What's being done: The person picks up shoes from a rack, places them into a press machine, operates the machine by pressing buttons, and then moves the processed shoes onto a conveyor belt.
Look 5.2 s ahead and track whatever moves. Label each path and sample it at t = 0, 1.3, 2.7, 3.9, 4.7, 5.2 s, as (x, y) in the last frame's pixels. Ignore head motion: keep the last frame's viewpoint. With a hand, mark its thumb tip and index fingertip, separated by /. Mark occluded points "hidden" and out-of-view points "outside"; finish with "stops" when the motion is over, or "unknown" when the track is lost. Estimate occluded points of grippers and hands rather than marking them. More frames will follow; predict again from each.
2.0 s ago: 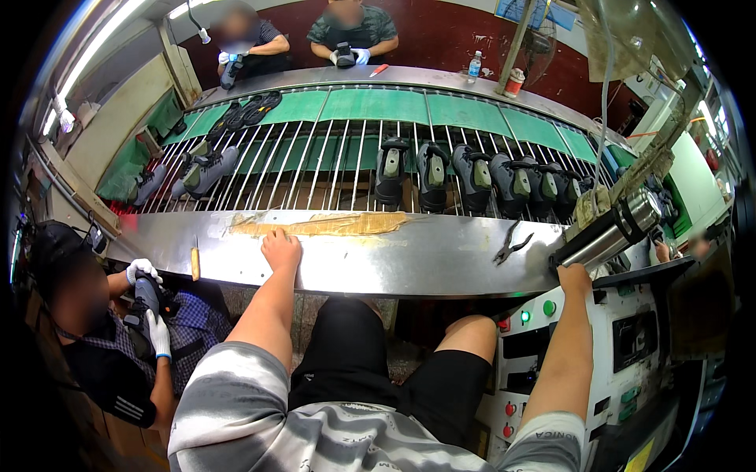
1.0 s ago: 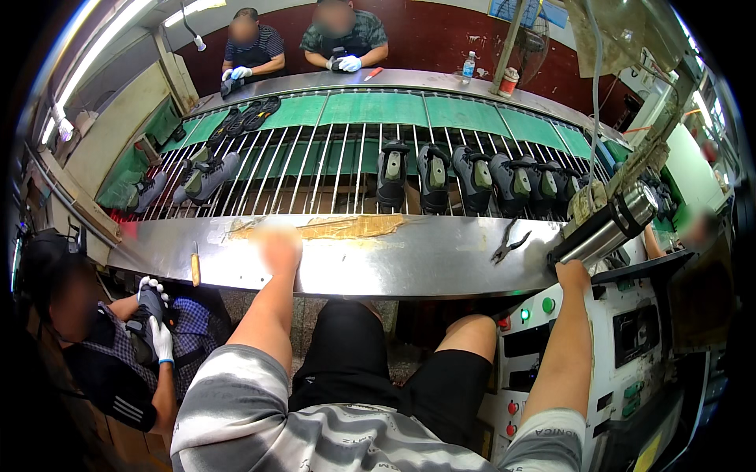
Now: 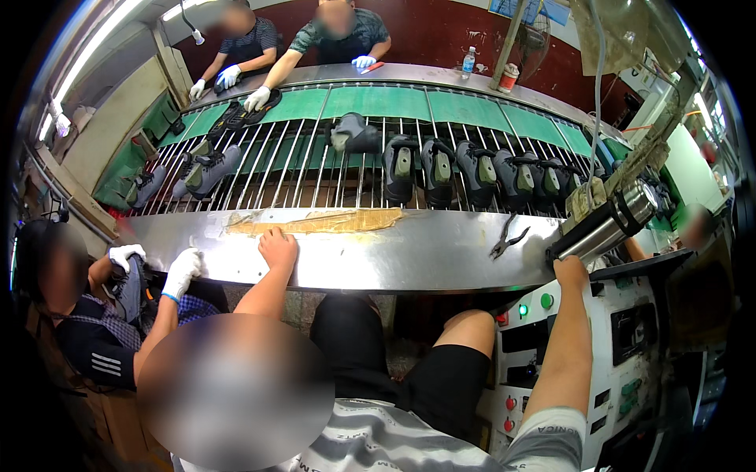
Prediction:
grey shoe with black sole on a green last: (354, 135) (348, 145) (580, 324) (629, 333) (626, 325) hidden
grey shoe with black sole on a green last: hidden hidden (633, 445) (633, 445) (626, 449) (649, 449)
left hand: (287, 235)/(279, 232) (330, 150)/(334, 153) (469, 287)/(469, 294) (416, 258)/(416, 261) (497, 279)/(501, 281) (374, 243)/(377, 241)
right hand: (559, 263)/(564, 266) (550, 272)/(556, 277) (581, 349)/(603, 335) (646, 320)/(652, 334) (629, 437)/(640, 452) (638, 445)/outside

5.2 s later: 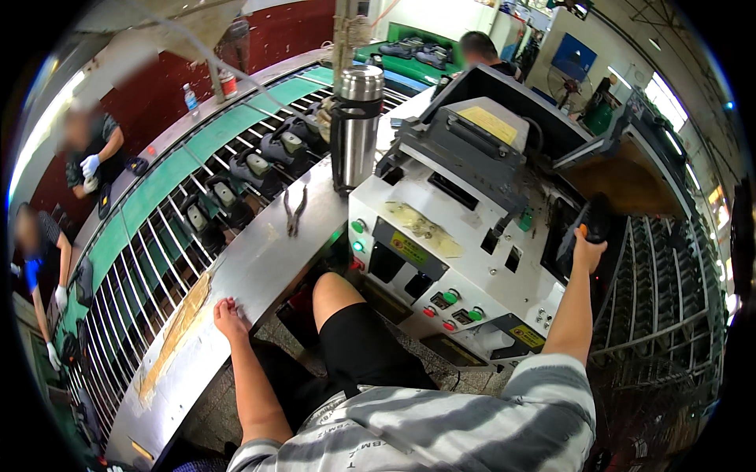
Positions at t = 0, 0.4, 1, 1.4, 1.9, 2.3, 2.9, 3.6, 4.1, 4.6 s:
grey shoe with black sole on a green last: (589, 224) (597, 282) (274, 256) (159, 271) (177, 245) (192, 237) stops
left hand: (223, 302)/(224, 299) (257, 300)/(256, 295) (248, 301)/(269, 280) (155, 292)/(150, 284) (186, 253)/(167, 249) (171, 293)/(168, 291) (102, 311)/(103, 310) (78, 337)/(79, 351) (85, 340)/(83, 357) (79, 358)/(86, 358)
right hand: (577, 230)/(606, 244) (577, 273)/(593, 278) (373, 302)/(357, 255) (336, 284)/(336, 274) (262, 288)/(258, 269) (265, 283)/(259, 263) (278, 289)/(273, 269) (184, 365)/(180, 361) (190, 371)/(186, 366) (183, 375)/(182, 368)

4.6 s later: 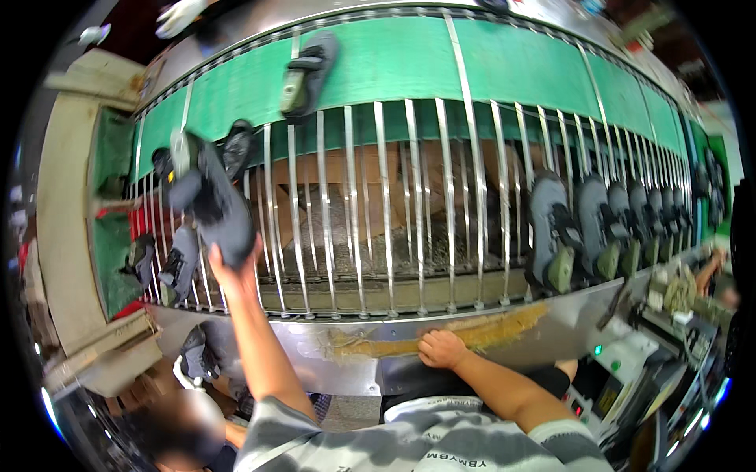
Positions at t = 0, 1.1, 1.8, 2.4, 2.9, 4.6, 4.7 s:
grey shoe with black sole on a green last: (213, 198) (550, 423) (582, 463) (618, 432) (618, 442) hidden hidden
left hand: (211, 244)/(220, 226) (533, 395)/(536, 382) (558, 397)/(557, 394) (562, 394)/(562, 389) (556, 413)/(556, 408) (536, 338)/(537, 339) (538, 336)/(538, 337)
right hand: (420, 353)/(426, 349) (579, 416)/(574, 414) outside/(579, 463) (623, 433)/(626, 439) (558, 468)/(555, 469) (663, 375)/(659, 393) (664, 377)/(659, 397)

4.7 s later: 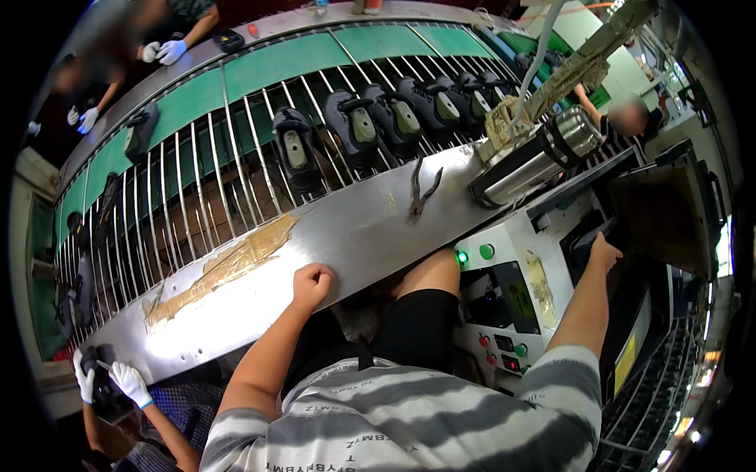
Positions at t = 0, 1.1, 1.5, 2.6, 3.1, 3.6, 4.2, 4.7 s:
grey shoe with black sole on a green last: (594, 242) (231, 239) (220, 182) (248, 174) stops
left hand: (323, 275)/(327, 277) (220, 265)/(231, 244) (224, 195)/(205, 178) (314, 256)/(300, 239) (304, 254)/(294, 238) (300, 257)/(292, 242) (299, 260)/(295, 251) (296, 256)/(291, 248)
right hand: (599, 234)/(619, 259) (445, 290)/(448, 283) (447, 367)/(454, 363) (429, 375)/(430, 376) (426, 374)/(427, 375) (506, 303)/(512, 301) (582, 239)/(593, 240) (588, 242)/(592, 241)

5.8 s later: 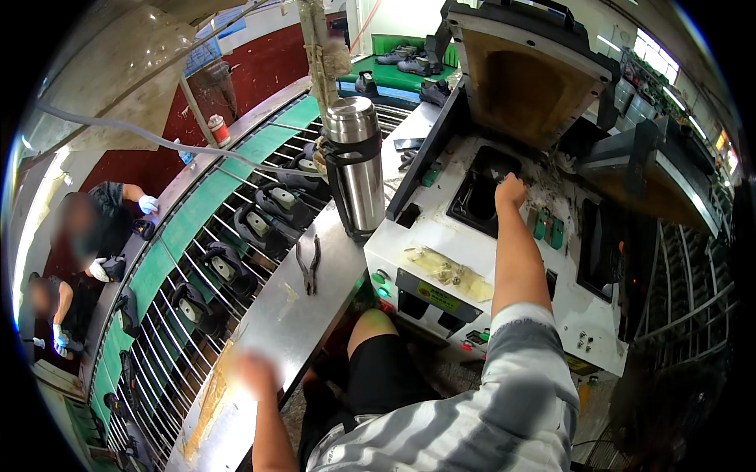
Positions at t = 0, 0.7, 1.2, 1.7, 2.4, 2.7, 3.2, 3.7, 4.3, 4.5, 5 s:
grey shoe with black sole on a green last: (604, 248) (608, 234) (629, 228) (583, 272) (196, 360) (181, 343) (186, 334) stops
grey shoe with black sole on a green last: (143, 424) (143, 424) (143, 424) (143, 424) (143, 424) (143, 424) (144, 421) (142, 404) (320, 381) (487, 332) (636, 252)
left hand: (259, 359)/(254, 355) (258, 361)/(251, 356) (264, 360)/(258, 356) (319, 351)/(318, 341) (192, 377)/(185, 362) (181, 338)/(173, 332) (171, 400)/(148, 397) (166, 415)/(143, 401) (303, 371)/(348, 359) (425, 351)/(439, 347) (410, 369)/(412, 370)
right hand: (507, 183)/(508, 178) (599, 218)/(618, 207) (610, 241)/(634, 245) (567, 292)/(568, 279) (324, 361)/(318, 350) (384, 344)/(384, 342) (389, 340)/(390, 336) (381, 343)/(383, 340) (398, 360)/(356, 339) (520, 326)/(490, 304) (632, 253)/(663, 243)

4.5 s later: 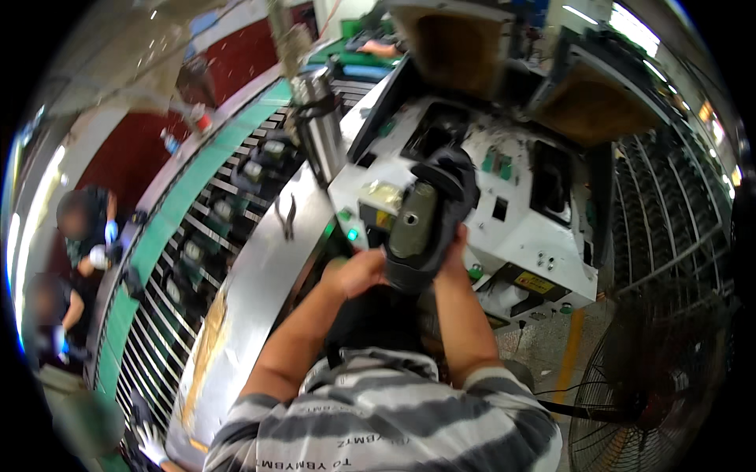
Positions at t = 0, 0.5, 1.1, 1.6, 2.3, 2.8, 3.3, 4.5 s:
grey shoe with black sole on a green last: (430, 219) (589, 175) (562, 182) (564, 179) (562, 182) (562, 182) hidden hidden
left hand: (386, 256)/(401, 257) (385, 297)/(387, 299) (384, 302)/(386, 303) (383, 302)/(386, 302) (438, 305)/(437, 305) (473, 279)/(481, 270) (315, 418)/(284, 431) (185, 335)/(165, 330)
right hand: (465, 221)/(437, 206) (581, 172)/(616, 165) (553, 167)/(574, 165) (557, 175)/(575, 166) (581, 303)/(577, 307) (467, 326)/(469, 326) (435, 348)/(441, 352) (422, 302)/(427, 304)

